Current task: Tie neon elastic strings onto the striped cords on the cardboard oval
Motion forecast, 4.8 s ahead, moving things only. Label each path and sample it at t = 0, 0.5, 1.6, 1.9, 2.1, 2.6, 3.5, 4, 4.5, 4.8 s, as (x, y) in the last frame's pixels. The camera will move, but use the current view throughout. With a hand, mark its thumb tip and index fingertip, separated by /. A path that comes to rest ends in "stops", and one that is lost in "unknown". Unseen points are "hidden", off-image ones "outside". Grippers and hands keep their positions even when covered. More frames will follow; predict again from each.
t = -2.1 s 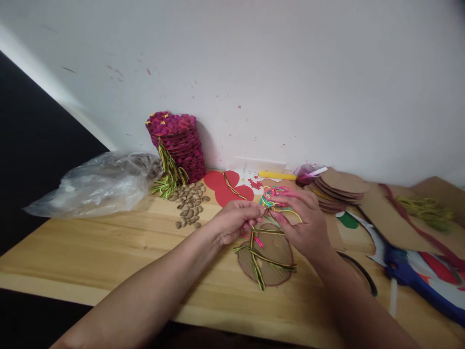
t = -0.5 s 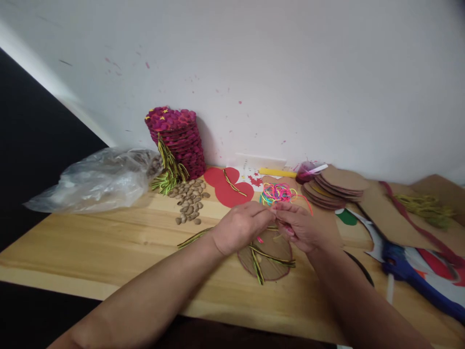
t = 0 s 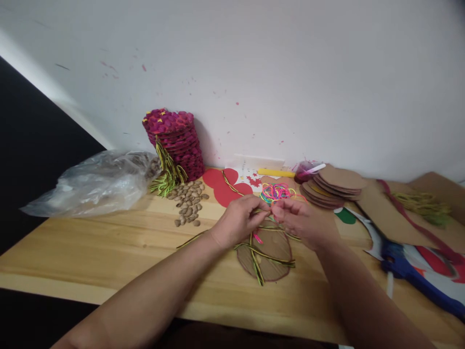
long yellow-black striped cord bundle: (267, 213) (268, 214) (264, 208) (263, 207) (263, 208) (261, 205) (263, 209) stops
left hand: (267, 211)/(268, 215) (273, 215)/(266, 217) (270, 205)/(263, 209) (268, 204)/(262, 210) (270, 206)/(264, 212) (267, 203)/(260, 208) (268, 209)/(260, 215) (269, 213)/(261, 217) stops
right hand: (273, 207)/(275, 214) (272, 212)/(272, 214) (268, 212)/(269, 212) (269, 211)/(270, 210) (268, 214)/(268, 211) (283, 211)/(280, 202) (273, 217)/(269, 206) (270, 221)/(266, 201) (271, 213)/(266, 210) (271, 210)/(267, 211)

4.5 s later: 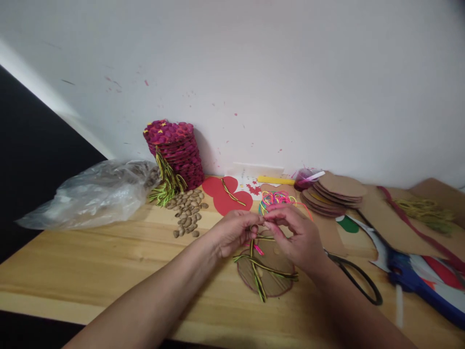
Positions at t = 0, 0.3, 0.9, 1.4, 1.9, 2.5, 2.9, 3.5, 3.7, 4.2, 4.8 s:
left hand: (265, 222)/(265, 224) (266, 221)/(264, 225) (269, 222)/(265, 228) (272, 227)/(266, 231) (274, 230)/(268, 234) (267, 215)/(262, 217) (266, 215)/(261, 219) (266, 212)/(259, 219) (270, 218)/(264, 225) (266, 211)/(260, 218) (272, 220)/(266, 223)
right hand: (272, 223)/(267, 220) (272, 220)/(268, 221) (267, 221)/(266, 224) (266, 219)/(268, 224) (266, 218)/(265, 223) (267, 221)/(269, 224) (272, 215)/(273, 219) (287, 204)/(287, 207) (289, 205)/(288, 207) (282, 210)/(286, 209) (283, 208)/(285, 210)

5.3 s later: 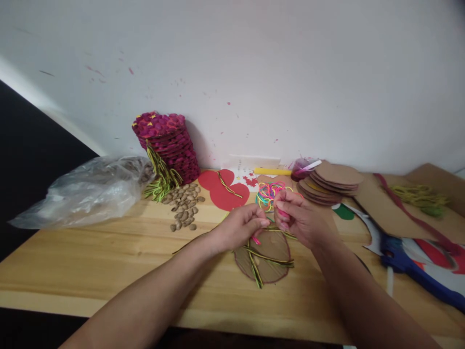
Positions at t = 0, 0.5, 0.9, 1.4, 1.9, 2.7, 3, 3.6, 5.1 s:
long yellow-black striped cord bundle: (266, 218) (267, 215) (271, 218) (264, 208) (266, 219) (266, 222) (263, 208) (271, 220) (218, 228)
left hand: (273, 220)/(263, 225) (271, 215)/(266, 218) (273, 222)/(270, 223) (268, 206)/(262, 208) (271, 213)/(267, 220) (273, 217)/(273, 223) (269, 213)/(264, 224) (259, 199)/(266, 195) (273, 214)/(266, 224)
right hand: (276, 202)/(280, 206) (280, 197)/(283, 200) (281, 194)/(282, 198) (266, 208)/(266, 194) (285, 195)/(284, 197) (269, 207)/(272, 213) (288, 196)/(289, 200) (277, 204)/(276, 207) (270, 210)/(271, 214)

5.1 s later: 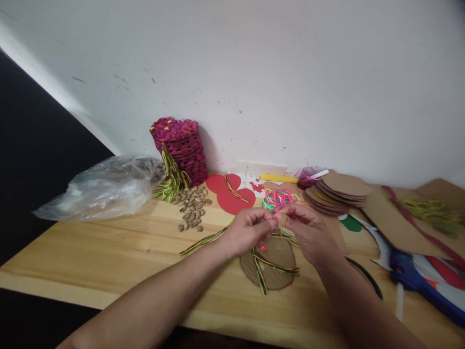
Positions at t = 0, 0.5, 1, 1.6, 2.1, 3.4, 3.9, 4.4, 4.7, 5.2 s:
long yellow-black striped cord bundle: (227, 231) (224, 234) (226, 230) (223, 232) (273, 229) (270, 221) (276, 227) (278, 226) (270, 219) (263, 215)
black-handled scissors: (356, 266) (356, 266) (356, 266) (356, 266) (356, 266) (356, 266) (356, 266) (356, 266) (356, 266) (335, 266)
left hand: (281, 220)/(274, 230) (281, 222)/(277, 228) (281, 221)/(283, 222) (281, 220)/(279, 231) (281, 227)/(276, 238) (280, 225)/(278, 235) (272, 209)/(273, 197) (286, 231)/(284, 236) (277, 214)/(281, 217) (269, 203)/(274, 205)
right hand: (278, 217)/(279, 220) (279, 215)/(280, 220) (280, 214)/(281, 218) (282, 215)/(283, 217) (295, 204)/(299, 208) (295, 205)/(299, 208) (296, 206)/(297, 208) (289, 207)/(289, 209) (302, 197)/(300, 199) (344, 275)/(355, 281)

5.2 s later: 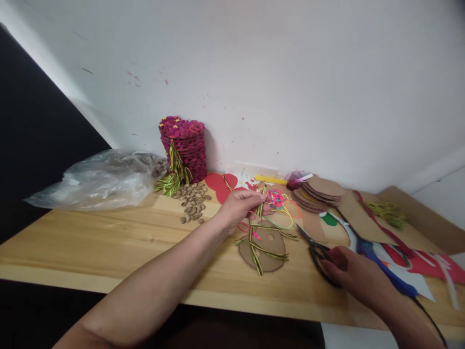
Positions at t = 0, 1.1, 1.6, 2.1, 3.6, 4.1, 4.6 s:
long yellow-black striped cord bundle: (259, 209) (257, 226) (256, 225) (223, 234) stops
knotted yellow-black striped cord piece: hidden hidden hidden (239, 174) hidden (224, 200) hidden
black-handled scissors: (317, 250) (283, 249) (282, 245) (323, 239) (346, 238) stops
left hand: (268, 196)/(272, 199) (274, 212)/(274, 218) (273, 209)/(272, 214) (243, 178)/(243, 187) (224, 194)/(226, 196) (224, 185)/(221, 189) (224, 186)/(223, 188)
right hand: (323, 258)/(332, 263) (278, 261)/(296, 257) (279, 253)/(290, 260) (317, 243)/(328, 254) unknown

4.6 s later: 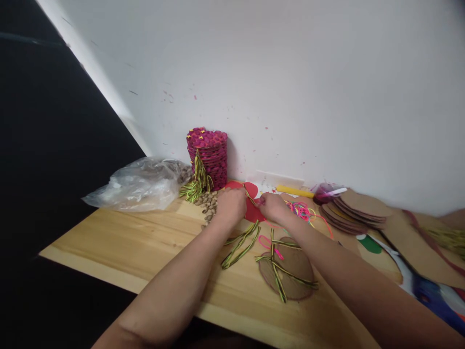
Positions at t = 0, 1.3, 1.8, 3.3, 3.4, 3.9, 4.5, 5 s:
short yellow-black striped cord strands: (251, 198) (296, 210) (321, 230) (322, 218) (314, 219) (316, 210) (320, 212) (315, 216)
left hand: (245, 196)/(243, 198) (290, 210)/(287, 217) (304, 221)/(301, 216) (297, 223)/(295, 229) (295, 221)/(293, 226) (296, 221)/(291, 226) (297, 222)/(290, 229) (292, 218)/(291, 224)
right hand: (256, 204)/(260, 206) (290, 210)/(281, 227) (299, 214)/(294, 224) (323, 203)/(312, 203) (329, 201)/(317, 202) (296, 221)/(293, 218) (302, 216)/(301, 220) (310, 209)/(307, 206)

